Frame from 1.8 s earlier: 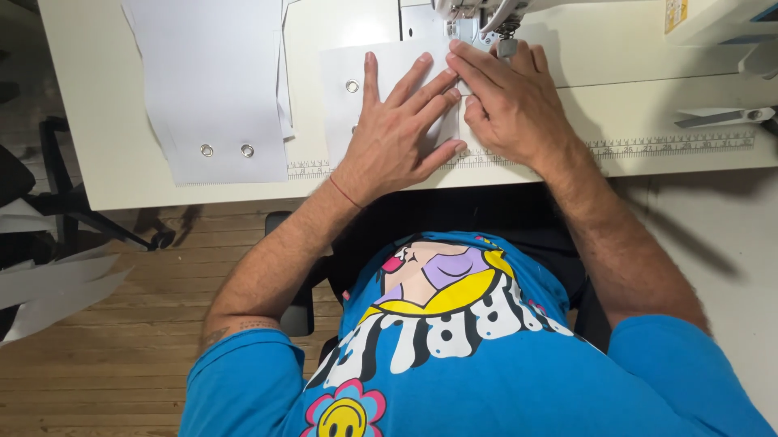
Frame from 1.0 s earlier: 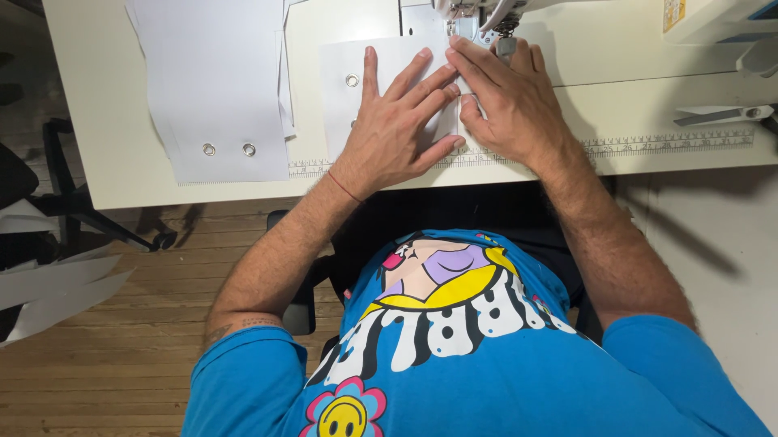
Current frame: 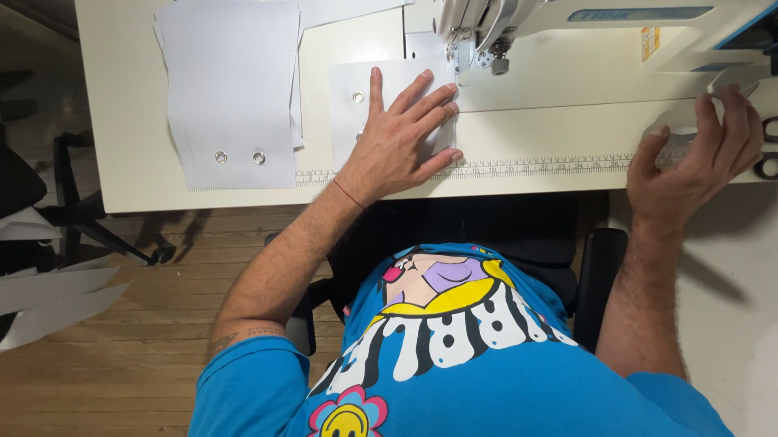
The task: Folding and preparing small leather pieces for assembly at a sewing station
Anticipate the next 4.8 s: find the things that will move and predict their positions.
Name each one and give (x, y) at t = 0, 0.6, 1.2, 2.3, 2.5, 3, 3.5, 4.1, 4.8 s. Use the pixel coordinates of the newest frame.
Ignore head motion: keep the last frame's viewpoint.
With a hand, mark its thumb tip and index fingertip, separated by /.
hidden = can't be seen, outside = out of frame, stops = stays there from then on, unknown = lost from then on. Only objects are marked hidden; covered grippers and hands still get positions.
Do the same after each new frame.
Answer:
white leather piece with two eyelets: (394, 117) (395, 115) (394, 106) (392, 97) (392, 93) (392, 81) (393, 70) (393, 63) (392, 58)
left hand: (462, 155)/(457, 108) (462, 152)/(457, 109) (462, 144)/(456, 100) (460, 137)/(451, 95) (463, 133)/(452, 91) (467, 122)/(434, 52) (465, 113)/(435, 36) (465, 99)/(434, 23) (455, 127)/(433, 16)
right hand: (668, 128)/(699, 99) (661, 129)/(688, 104) (664, 129)/(672, 122) (439, 171)/(456, 134) (449, 169)/(469, 134) (461, 165)/(483, 137) (567, 125)/(591, 105) (644, 116)/(678, 96) (452, 118)/(460, 101)

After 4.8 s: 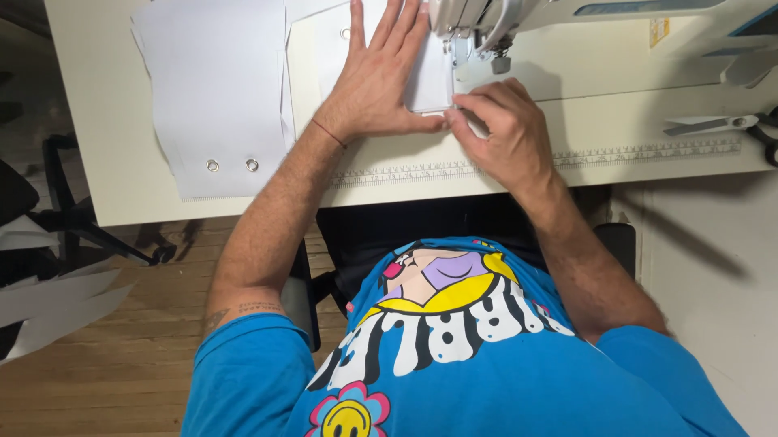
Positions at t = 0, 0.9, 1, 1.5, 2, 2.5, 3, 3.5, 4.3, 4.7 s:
white leather piece with two eyelets: (384, 51) (381, 53) (384, 53) (381, 51) (388, 44) (384, 39) (382, 30) (383, 23) (380, 15) (380, 17)
left hand: (453, 122)/(426, 3) (441, 108)/(431, 11) (433, 83)/(431, 14) (459, 75)/outside (464, 83)/outside (462, 74)/outside (463, 63)/outside (469, 90)/outside (441, 55)/(437, 23) (444, 49)/(435, 18)
right hand: (450, 112)/(457, 95) (445, 93)/(451, 100) (446, 93)/(449, 102) (456, 121)/(446, 101) (522, 124)/(529, 100) (677, 110)/(711, 83) (671, 114)/(728, 77) (669, 119)/(702, 87) (671, 125)/(717, 89) (672, 125)/(716, 89)

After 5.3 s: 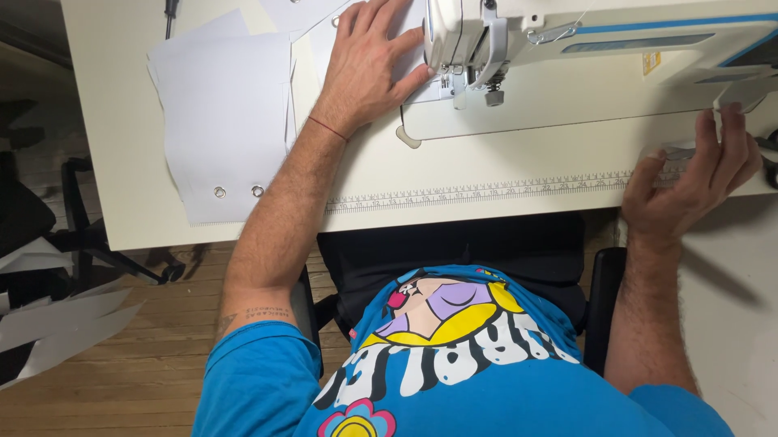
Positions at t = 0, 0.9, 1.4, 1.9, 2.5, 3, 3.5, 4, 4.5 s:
white leather piece with two eyelets: (378, 46) (376, 53) (374, 54) (369, 49) (364, 44) (362, 42) (351, 32) (343, 42) (343, 42)
white leather piece with two eyelets: (231, 159) (231, 159) (231, 159) (231, 159) (231, 159) (231, 159) (231, 159) (227, 162) (286, 280)
sewing machine reverse lever: (744, 96) (720, 102) (740, 100) (740, 100) (740, 100) (740, 100) (740, 100) hidden hidden
left hand: (431, 67)/(421, 45) (441, 78)/(427, 48) (425, 61)/(426, 39) (415, 49)/(420, 27) (410, 39)/(417, 14) (401, 28)/(407, 9) (394, 26)/outside (328, 146)/(261, 104) (276, 335)/(280, 295)
right hand: (664, 151)/(703, 114) (673, 154)/(673, 130) (674, 154)/(695, 131) (748, 171)/(763, 155) (717, 181)/(724, 164) (706, 188)/(714, 170) (645, 190)/(651, 172) (468, 234)/(462, 229) (404, 267)/(396, 216)

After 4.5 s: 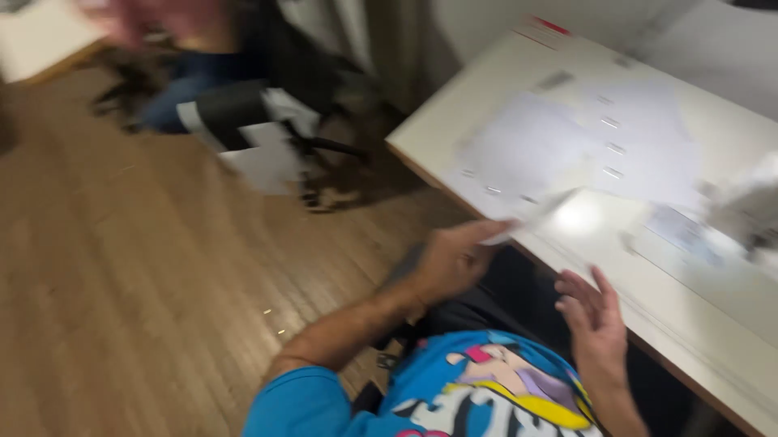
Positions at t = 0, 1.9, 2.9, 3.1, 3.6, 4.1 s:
white leather piece with two eyelets: (523, 221) (385, 389) (384, 398) (390, 406) (361, 408) (343, 406)
left hand: (489, 238)/(511, 224) outside (368, 420)/(360, 396) (363, 414)/(367, 404) (337, 433)/(339, 420) (324, 428)/(322, 412)
right hand: (566, 301)/(590, 269) (355, 320)/(341, 311) (367, 392)/(359, 378) (375, 377)/(366, 372) (427, 342)/(444, 375) (383, 381)/(431, 393)

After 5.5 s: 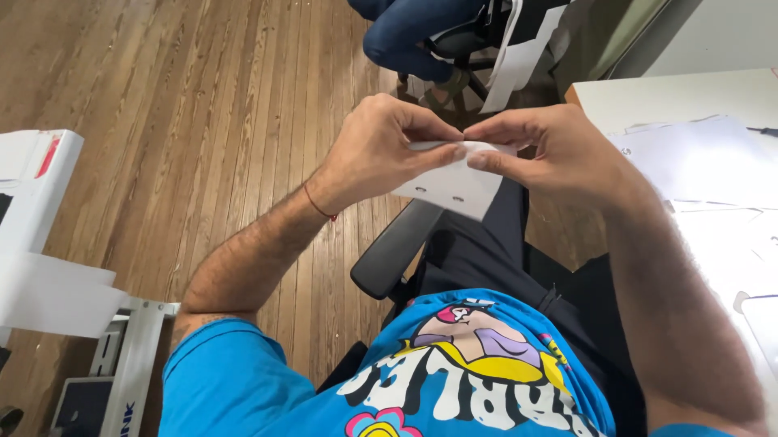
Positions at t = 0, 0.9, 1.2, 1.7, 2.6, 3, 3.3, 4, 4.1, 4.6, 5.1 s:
white leather piece with two eyelets: (451, 177) (410, 211) (400, 229) (404, 236) (441, 184) (505, 169) (581, 186) (683, 302) (685, 304) (683, 304) (688, 300)
left hand: (467, 151)/(462, 144) (402, 187)/(408, 183) (383, 216)/(386, 209) (376, 218)/(375, 211) (419, 136)/(399, 100) (494, 126)/(489, 92) (592, 146)/(604, 115) (753, 342)/outside (751, 344)/outside (734, 363)/(748, 365) (723, 342)/(745, 351)
right hand: (470, 163)/(458, 138) (427, 175)/(413, 164) (419, 187)/(415, 181) (428, 194)/(424, 187) (474, 173)/(468, 168) (532, 166)/(533, 156) (611, 200)/(615, 192) (700, 358)/(681, 358) (690, 363)/(674, 362) (685, 362)/(665, 362) (682, 354)/(659, 357)

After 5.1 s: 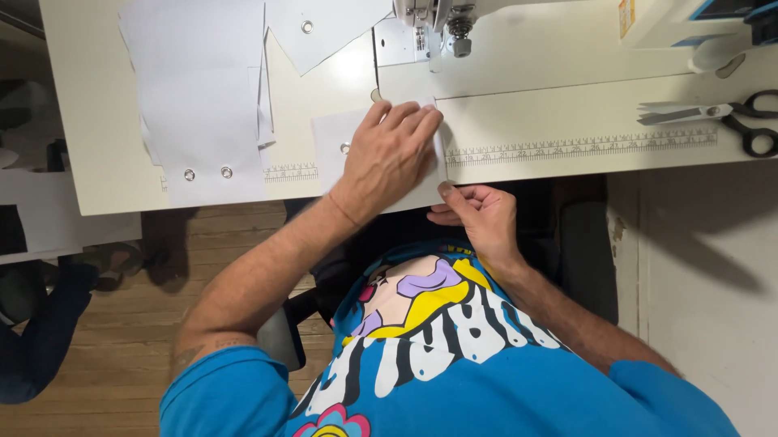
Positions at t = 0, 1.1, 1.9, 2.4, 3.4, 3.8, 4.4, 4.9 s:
white leather piece with two eyelets: (381, 158) (364, 121) (364, 113) (362, 108) stops
sewing machine reverse lever: (717, 53) (717, 53) (717, 53) (717, 53) (717, 53) (717, 53) (697, 62) (703, 61)
left hand: (426, 135)/(437, 119) (423, 109)/(424, 86) (421, 99)/(420, 74) (423, 95)/(421, 73) (424, 95)/(420, 73) (424, 90)/(409, 53) (426, 92)/(403, 48) (429, 98)/(405, 57)
right hand: (438, 186)/(440, 200) (410, 191)/(420, 148) (409, 190)/(420, 140) (406, 191)/(422, 136) (407, 193)/(420, 134) (402, 202)/(422, 130) (552, 119)/(625, 80) (551, 113)/(618, 85)

